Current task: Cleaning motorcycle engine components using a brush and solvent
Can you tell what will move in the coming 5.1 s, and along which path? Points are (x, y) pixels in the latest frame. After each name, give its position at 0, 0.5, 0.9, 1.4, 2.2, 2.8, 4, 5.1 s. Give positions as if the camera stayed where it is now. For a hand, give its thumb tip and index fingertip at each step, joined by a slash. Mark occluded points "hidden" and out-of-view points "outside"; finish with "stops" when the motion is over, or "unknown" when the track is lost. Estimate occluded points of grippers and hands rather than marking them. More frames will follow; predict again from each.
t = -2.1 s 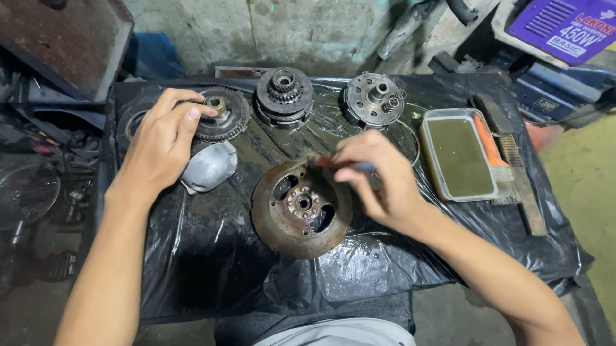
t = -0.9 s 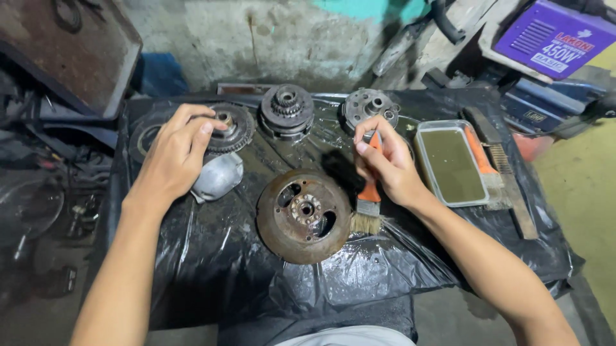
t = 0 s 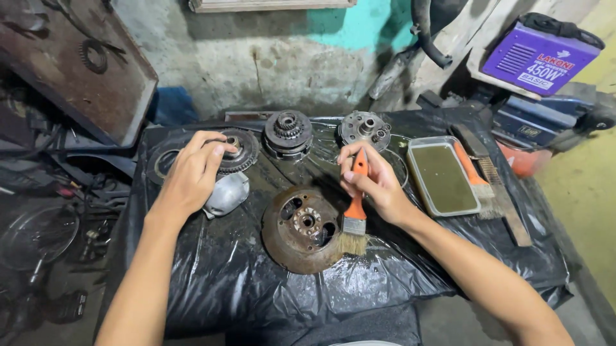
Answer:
orange paintbrush with blue handle tip: (356, 206) (357, 186) (357, 183) (359, 181) (347, 171) (339, 171) (355, 172) (351, 170)
right hand: (346, 173)/(340, 159) (347, 166)/(349, 150) (342, 178)/(343, 167) (346, 177)/(344, 171) (344, 182)/(346, 163) (361, 161)/(358, 161) (374, 158)/(372, 163) (372, 158)/(370, 156)

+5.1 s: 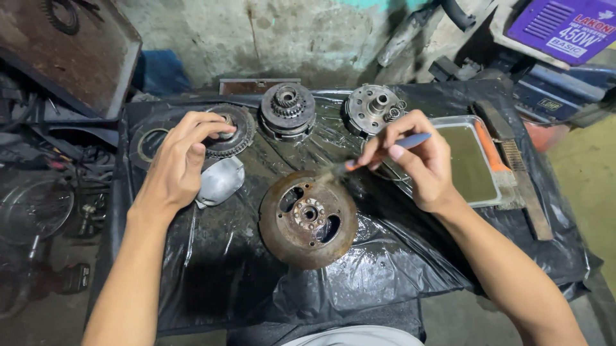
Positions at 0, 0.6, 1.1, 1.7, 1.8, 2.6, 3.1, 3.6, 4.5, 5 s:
orange paintbrush with blue handle tip: (362, 161) (369, 169) (366, 167) (365, 168) (378, 172) (303, 202) (324, 203) (319, 223) (328, 238) (345, 242)
left hand: (199, 145)/(234, 133) (200, 142)/(235, 133) (209, 145)/(241, 131) (202, 145)/(238, 131) (204, 144)/(239, 132) (208, 147)/(241, 133) (210, 147)/(242, 135) stops
right hand: (390, 148)/(385, 144) (391, 152)/(389, 151) (389, 153)/(389, 154) (394, 146)/(392, 143) (400, 144)/(400, 141) (329, 220)/(326, 224) (352, 223)/(353, 229) (351, 229)/(349, 235) (355, 234)/(354, 231) (349, 226)/(349, 214)

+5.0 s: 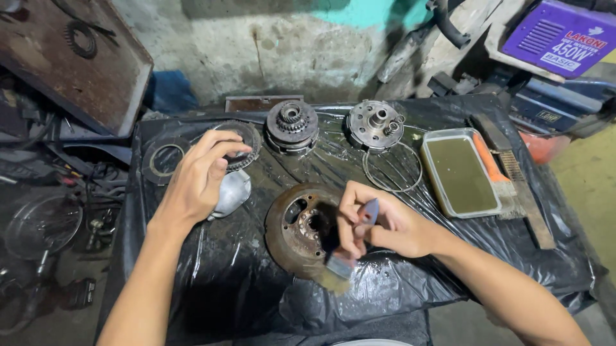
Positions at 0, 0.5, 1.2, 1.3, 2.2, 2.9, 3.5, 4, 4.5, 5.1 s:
orange paintbrush with blue handle tip: (348, 250) (369, 208) (304, 232) (313, 214) (359, 226) (299, 224) (374, 198) (295, 228) (376, 197) (292, 232)
right hand: (352, 234)/(352, 223) (367, 180)/(351, 170) (330, 231)/(325, 242) (339, 213)/(333, 218) (357, 200)/(346, 202) (327, 225)/(319, 237) (380, 166)/(370, 170) (326, 232)/(314, 243) (381, 163)/(370, 169) (329, 237)/(317, 248)

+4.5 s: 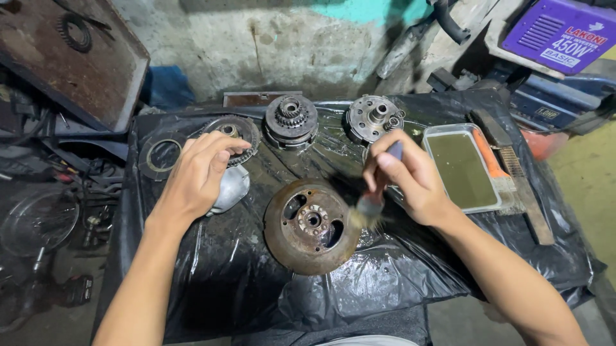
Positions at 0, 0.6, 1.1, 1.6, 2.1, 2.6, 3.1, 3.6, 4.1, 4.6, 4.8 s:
orange paintbrush with blue handle tip: (376, 191) (292, 226) (356, 228) (325, 182) (308, 255) (371, 201) (299, 211) (357, 223) (327, 182) (350, 189) (359, 199)
right hand: (382, 157)/(370, 163) (329, 231)/(317, 242) (356, 198)/(347, 206) (343, 198)/(334, 200) (337, 239)/(326, 247) (367, 185)/(358, 185) (334, 221)/(317, 230) (353, 187)/(342, 194) (354, 193)/(341, 193) (360, 203)/(352, 203) (368, 205)/(359, 204)

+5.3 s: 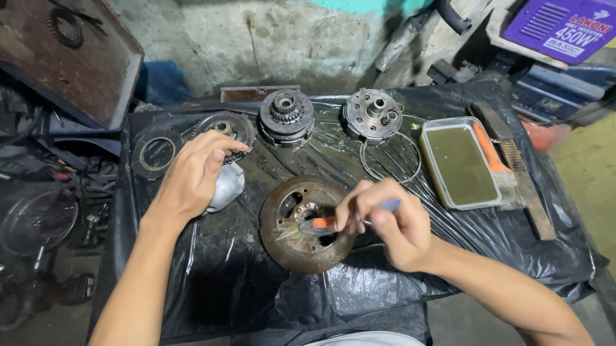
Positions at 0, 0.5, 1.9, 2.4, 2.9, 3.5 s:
orange paintbrush with blue handle tip: (329, 221) (363, 179) (344, 204) (343, 208) (344, 203) (346, 217)
right hand: (377, 215)/(358, 222) (398, 128)/(386, 138) (388, 158)/(374, 170) (385, 166)/(371, 178) (391, 170)/(374, 177) (364, 205)/(347, 195)

